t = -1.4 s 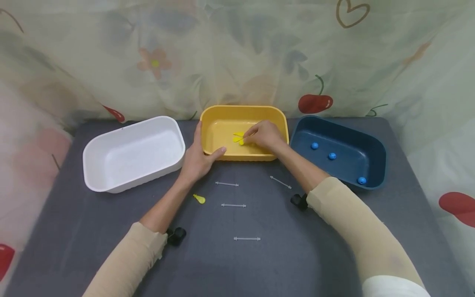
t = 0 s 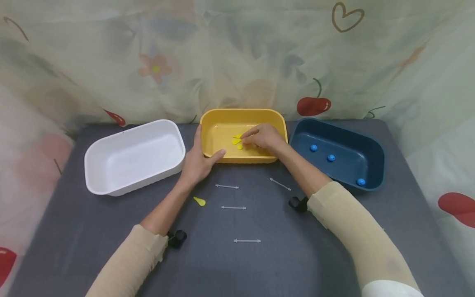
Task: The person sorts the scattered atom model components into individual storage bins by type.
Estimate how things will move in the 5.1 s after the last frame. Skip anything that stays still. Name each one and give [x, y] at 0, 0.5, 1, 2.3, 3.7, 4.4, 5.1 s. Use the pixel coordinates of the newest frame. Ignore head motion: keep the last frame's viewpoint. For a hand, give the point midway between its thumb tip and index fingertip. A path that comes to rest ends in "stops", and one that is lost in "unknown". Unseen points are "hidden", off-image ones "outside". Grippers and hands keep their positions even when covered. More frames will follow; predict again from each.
yellow teardrop-shaped piece: [200, 201] [200, 201] [200, 201] [200, 201] [201, 211] [210, 206] [223, 197]
right hand: [242, 141] [238, 142] [227, 161] [204, 196] [202, 209] [209, 207] [223, 197]

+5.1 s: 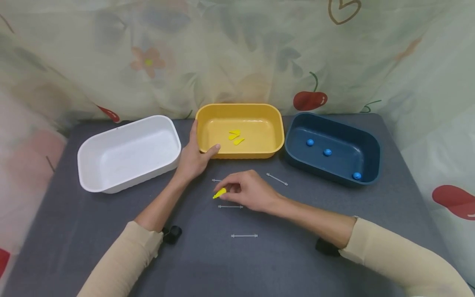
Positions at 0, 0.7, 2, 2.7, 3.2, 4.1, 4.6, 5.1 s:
yellow teardrop-shaped piece: [220, 193] [237, 169] [247, 128] [246, 129] [241, 131] stops
right hand: [220, 194] [235, 169] [247, 131] [246, 129] [246, 130] [243, 131] [241, 128] [251, 126]

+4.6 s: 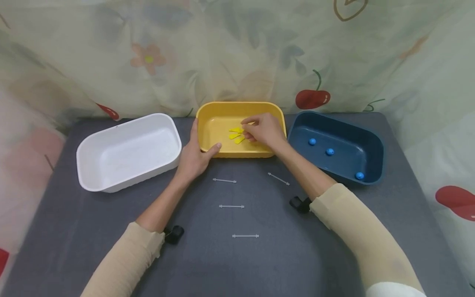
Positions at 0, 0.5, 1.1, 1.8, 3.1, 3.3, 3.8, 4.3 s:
left hand: [209, 132] [209, 131] [205, 126] [159, 140] [101, 169] [102, 168] [103, 169] [109, 168]
right hand: [242, 127] [253, 125] [258, 134] [272, 150] [283, 176] [284, 177] [281, 181] [282, 183]

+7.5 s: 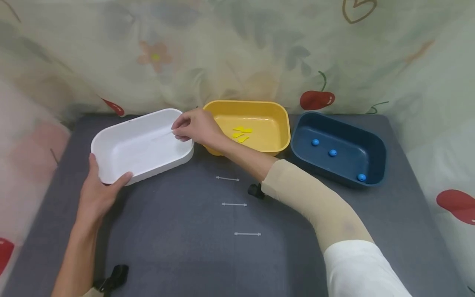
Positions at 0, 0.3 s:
thin white connector stick: [163, 135] [152, 135]
right hand: [176, 133] [165, 131]

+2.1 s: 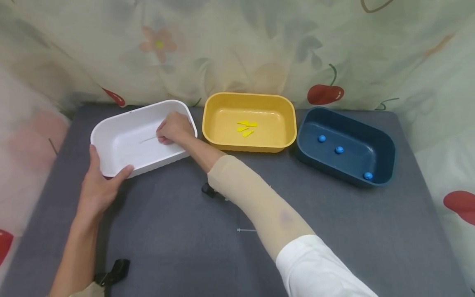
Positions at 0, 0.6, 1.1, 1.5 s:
right hand: [162, 134] [158, 130] [164, 126] [178, 125]

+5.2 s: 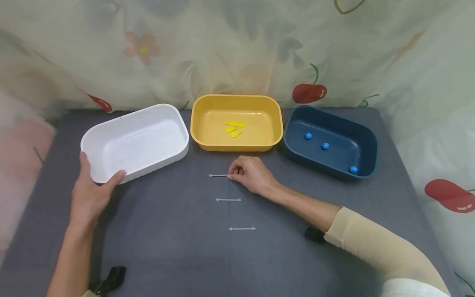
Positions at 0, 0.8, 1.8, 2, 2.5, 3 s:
thin white connector stick: [220, 176] [204, 171] [164, 142] [156, 142] [142, 134] [135, 135]
right hand: [230, 175] [214, 167] [176, 138] [169, 138] [156, 133] [147, 131]

